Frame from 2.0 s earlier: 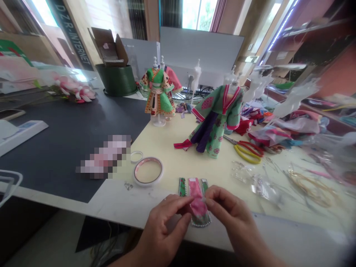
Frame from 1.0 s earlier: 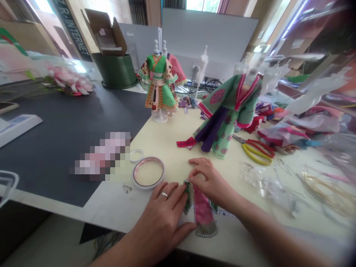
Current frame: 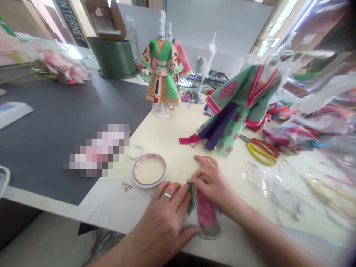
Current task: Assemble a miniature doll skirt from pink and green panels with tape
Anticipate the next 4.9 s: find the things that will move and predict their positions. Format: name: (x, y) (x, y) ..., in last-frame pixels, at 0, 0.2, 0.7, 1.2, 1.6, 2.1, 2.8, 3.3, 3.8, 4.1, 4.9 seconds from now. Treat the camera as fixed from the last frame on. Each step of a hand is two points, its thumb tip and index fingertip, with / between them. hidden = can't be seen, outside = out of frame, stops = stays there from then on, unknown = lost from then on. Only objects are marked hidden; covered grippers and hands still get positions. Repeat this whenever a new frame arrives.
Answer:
left hand: (200, 226)/(195, 195) (199, 226)/(195, 195) (199, 225)/(195, 196) (199, 225)/(195, 195) (200, 229)/(195, 195) (204, 235)/(196, 192) (206, 237)/(198, 191) (192, 206)/(197, 193) (186, 198)/(199, 183) (192, 198)/(201, 182) (188, 200)/(201, 182)
right hand: (195, 178)/(192, 184) (195, 178)/(192, 184) (194, 178)/(192, 184) (194, 178)/(192, 183) (195, 178)/(192, 184) (195, 177)/(192, 183) (200, 176)/(193, 175) (204, 215)/(196, 213) (201, 221)/(193, 213) (200, 224)/(193, 212) (201, 226)/(193, 213)

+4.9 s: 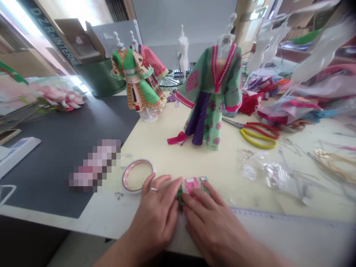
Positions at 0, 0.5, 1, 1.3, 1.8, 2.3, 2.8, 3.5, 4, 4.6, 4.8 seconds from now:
left hand: (173, 200)/(184, 180) (173, 196)/(181, 176) (177, 198)/(183, 180) (171, 200)/(178, 180) (175, 200)/(181, 183) (196, 208)/(202, 193) (209, 214)/(207, 188) (214, 221)/(207, 186) (213, 222)/(209, 186) (215, 224)/(208, 185) (212, 221)/(206, 185)
right hand: (189, 225)/(182, 213) (189, 223)/(182, 211) (188, 225)/(183, 214) (188, 226)/(182, 213) (190, 224)/(183, 216) (218, 186)/(209, 183) (212, 186)/(204, 181) (211, 185)/(204, 182) (213, 186)/(205, 184) (213, 185)/(205, 183) (217, 182)/(210, 177)

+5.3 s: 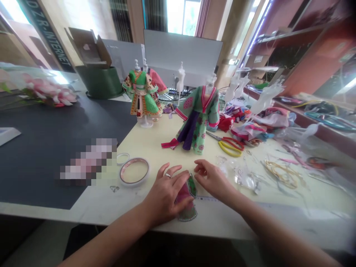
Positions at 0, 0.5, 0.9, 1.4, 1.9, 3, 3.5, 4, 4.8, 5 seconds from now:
small green pointed fabric panel: (192, 185) (192, 185) (190, 186) (189, 185) (190, 183) (194, 165) (194, 158) (192, 161) stops
left hand: (191, 196)/(191, 174) (186, 188)/(189, 175) (178, 180)/(180, 174) (181, 174)/(183, 171) (186, 178)/(186, 184) (191, 162)/(190, 166) (192, 158)/(191, 162) (189, 162)/(188, 165) stops
right hand: (198, 175)/(194, 163) (197, 178)/(192, 166) (197, 180)/(192, 168) (195, 179)/(189, 172) (197, 181)/(191, 175) (196, 160)/(195, 165) (194, 159)/(194, 164) (193, 162)/(194, 166) stops

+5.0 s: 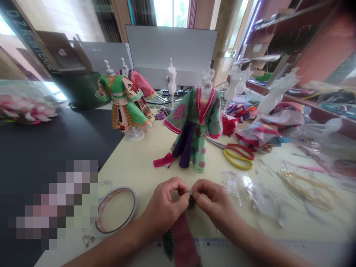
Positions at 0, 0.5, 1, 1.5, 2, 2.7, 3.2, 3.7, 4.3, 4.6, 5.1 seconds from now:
small green pointed fabric panel: (191, 200) (191, 200) (192, 200) (193, 198) (193, 197) (192, 202) (192, 204) (195, 205) (194, 201) (196, 200) (206, 229)
scrap of white tape backing: hidden hidden hidden (192, 190) (191, 188) hidden hidden (193, 191) (199, 189) (209, 178) (212, 177)
left hand: (187, 194)/(186, 200) (187, 193)/(188, 201) (187, 194)/(186, 203) (187, 194)/(188, 199) (190, 191)/(191, 196) (189, 192)/(190, 200) (189, 194)/(190, 203) (193, 193)/(191, 201) (193, 192)/(192, 199) (197, 197)/(196, 204) (200, 211)/(205, 218)
right hand: (195, 194)/(195, 200) (195, 195)/(196, 200) (195, 196)/(196, 202) (194, 192)/(195, 198) (195, 185)/(194, 191) (197, 193)/(194, 198) (198, 193)/(198, 203) (198, 193)/(198, 197) (201, 188)/(203, 193) (213, 179)/(215, 184) (216, 179)/(215, 181)

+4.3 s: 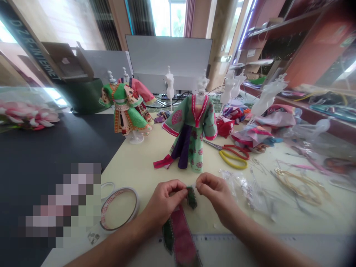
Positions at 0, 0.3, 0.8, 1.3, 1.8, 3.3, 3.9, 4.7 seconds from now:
small green pointed fabric panel: (191, 197) (194, 197) (204, 225) stops
small green pointed fabric panel: (167, 235) (167, 235) (167, 235) (167, 235) (167, 235) (167, 235) (169, 235) (195, 218)
scrap of white tape backing: (196, 187) (206, 177) (208, 176) (207, 177) (208, 178) hidden hidden hidden
left hand: (191, 190)/(190, 197) (194, 194)/(193, 201) (198, 208)/(202, 214) (189, 207)/(195, 198) (189, 206)/(196, 213) (168, 204)/(172, 203) (165, 216)/(163, 219) (192, 205)/(191, 206)
right hand: (198, 186)/(199, 191) (209, 178)/(210, 182) stops

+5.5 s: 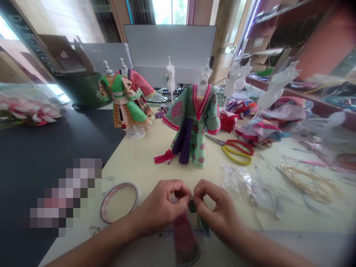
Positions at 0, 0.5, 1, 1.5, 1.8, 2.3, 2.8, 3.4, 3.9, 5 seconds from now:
small green pointed fabric panel: (192, 205) (193, 204) (193, 202) (192, 201) (191, 199) (190, 196) (190, 198) (191, 196) (192, 199) (195, 203)
left hand: (189, 198)/(190, 205) (188, 196)/(190, 203) (192, 194)/(194, 194) (192, 194)/(192, 197) (192, 190)/(192, 195) (195, 193)/(192, 195) (193, 192)/(192, 195) (191, 192)/(192, 197) (192, 193)/(193, 199) (194, 193)/(193, 197)
right hand: (197, 200)/(199, 206) (197, 198)/(199, 204) (196, 196)/(199, 203) (197, 193)/(199, 200) (194, 188)/(195, 195) (197, 194)/(192, 195) (197, 193)/(192, 197) (198, 192)/(195, 200) (200, 195)/(201, 201) (197, 194)/(199, 200)

